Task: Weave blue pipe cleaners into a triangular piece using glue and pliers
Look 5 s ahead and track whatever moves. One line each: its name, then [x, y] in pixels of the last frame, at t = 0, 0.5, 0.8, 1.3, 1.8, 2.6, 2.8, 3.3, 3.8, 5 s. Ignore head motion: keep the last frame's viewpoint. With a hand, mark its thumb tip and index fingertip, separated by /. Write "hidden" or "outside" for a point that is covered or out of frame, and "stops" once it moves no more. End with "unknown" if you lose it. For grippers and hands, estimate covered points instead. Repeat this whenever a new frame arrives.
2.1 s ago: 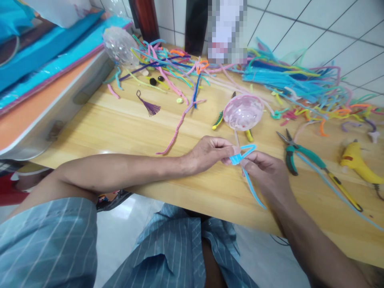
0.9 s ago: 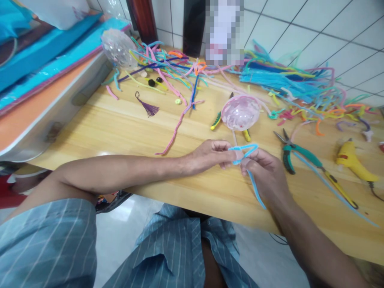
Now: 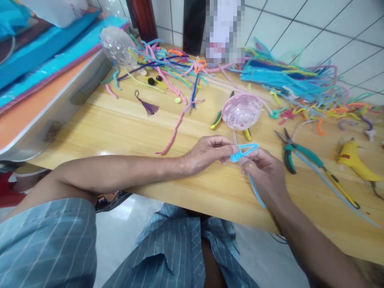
left hand: [244, 150]/[235, 152] [236, 149]/[233, 152] [235, 151]/[231, 153] [236, 151]/[231, 153] [244, 154]/[232, 153] [244, 159]/[232, 158] [236, 157]/[232, 156] [245, 152]/[234, 160] [246, 158]/[234, 161] [243, 152]/[232, 158]

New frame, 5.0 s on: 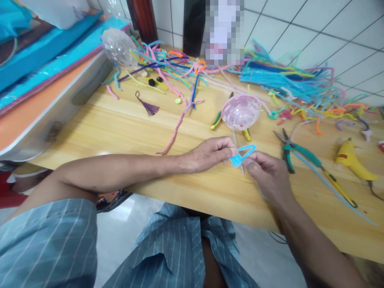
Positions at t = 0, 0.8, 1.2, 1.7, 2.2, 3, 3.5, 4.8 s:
left hand: [242, 152]/[231, 158] [244, 149]/[231, 156] [239, 152]/[233, 153] [234, 163]/[235, 162] [248, 156]/[234, 154] [240, 151]/[237, 155] [244, 158]/[236, 159] [239, 152]/[232, 153]
right hand: [244, 160]/[245, 170] [241, 159]/[243, 167] [240, 159]/[244, 167] [241, 154]/[239, 164] [239, 156]/[247, 156] [234, 160]/[243, 153] [231, 159]/[244, 155] [239, 161]/[233, 160]

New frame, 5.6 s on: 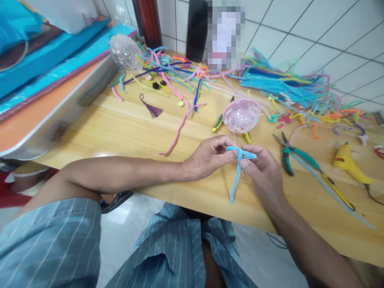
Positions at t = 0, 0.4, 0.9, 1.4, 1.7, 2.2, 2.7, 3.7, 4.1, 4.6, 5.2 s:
blue pipe cleaner woven triangle: [240, 154] [241, 156] [241, 156] [240, 156] [239, 155] [240, 157] [240, 158] [239, 158] [237, 158] [238, 156] [239, 162]
left hand: [246, 155]/[236, 154] [248, 157]/[237, 156] [251, 158]/[237, 157] [246, 151]/[234, 154] [243, 149]/[234, 153] [245, 151]/[235, 155] [247, 157]/[234, 159] [237, 152]/[234, 158] [237, 150]/[232, 157] [246, 165]/[241, 156] [241, 165]/[234, 161]
right hand: [238, 159]/[243, 149] [236, 161]/[242, 151] [233, 161]/[240, 151] [236, 162]/[239, 152] [239, 158]/[238, 160] [238, 160]/[237, 163] [234, 161]/[240, 166] [240, 161]/[240, 166] [241, 161]/[240, 156] stops

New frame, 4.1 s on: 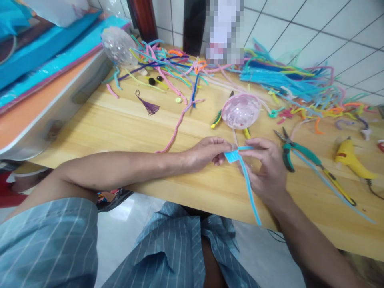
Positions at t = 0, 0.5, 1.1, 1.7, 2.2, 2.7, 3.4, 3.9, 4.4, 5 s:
blue pipe cleaner woven triangle: [236, 154] [237, 153] [239, 158] [236, 159] [234, 155] [235, 148] stops
left hand: [236, 147]/[231, 154] [245, 162]/[240, 153] [239, 162]/[233, 158] [239, 163]/[233, 161] [240, 156]/[231, 154] [245, 148]/[232, 149] stops
right hand: [240, 157]/[239, 152] [238, 156]/[239, 154] [238, 156]/[239, 151] [243, 154]/[243, 152] [241, 160]/[236, 158] [248, 160]/[243, 158] [231, 161]/[232, 165] [247, 150]/[236, 162] [232, 160]/[236, 167] [232, 160]/[235, 163]

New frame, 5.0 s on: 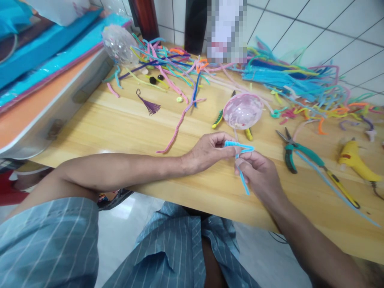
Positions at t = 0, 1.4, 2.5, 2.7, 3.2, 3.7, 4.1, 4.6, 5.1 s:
blue pipe cleaner woven triangle: [239, 148] [239, 153] [241, 161] [239, 158] [236, 152] [238, 156] [238, 154] [239, 158] [238, 159]
left hand: [248, 151]/[236, 149] [247, 152]/[237, 154] [250, 159]/[236, 162] [249, 153]/[235, 159] [245, 141]/[235, 145] [248, 145]/[240, 155] [246, 158]/[234, 159] [249, 162]/[239, 160] [249, 165]/[236, 161]
right hand: [234, 160]/[237, 164] [236, 158]/[238, 163] [236, 167]/[238, 172] [237, 164]/[238, 168] [242, 158]/[241, 154] [241, 158]/[241, 158] [245, 154]/[245, 156] [246, 154]/[247, 159] [244, 154]/[249, 158]

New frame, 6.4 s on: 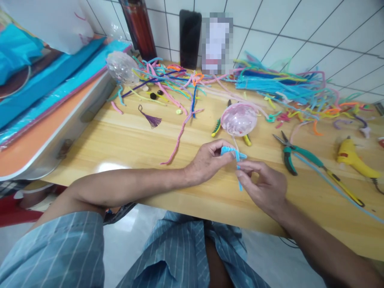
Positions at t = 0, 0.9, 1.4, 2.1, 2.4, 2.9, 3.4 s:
blue pipe cleaner woven triangle: [235, 153] [236, 150] [237, 152] [235, 155] [235, 155] [240, 158] [240, 164]
right hand: [239, 169]/[236, 165] [238, 165]/[236, 153] [239, 166]/[233, 159] [238, 163]/[237, 166] [238, 165]/[240, 168] [241, 163]/[245, 170] [242, 165]/[245, 173]

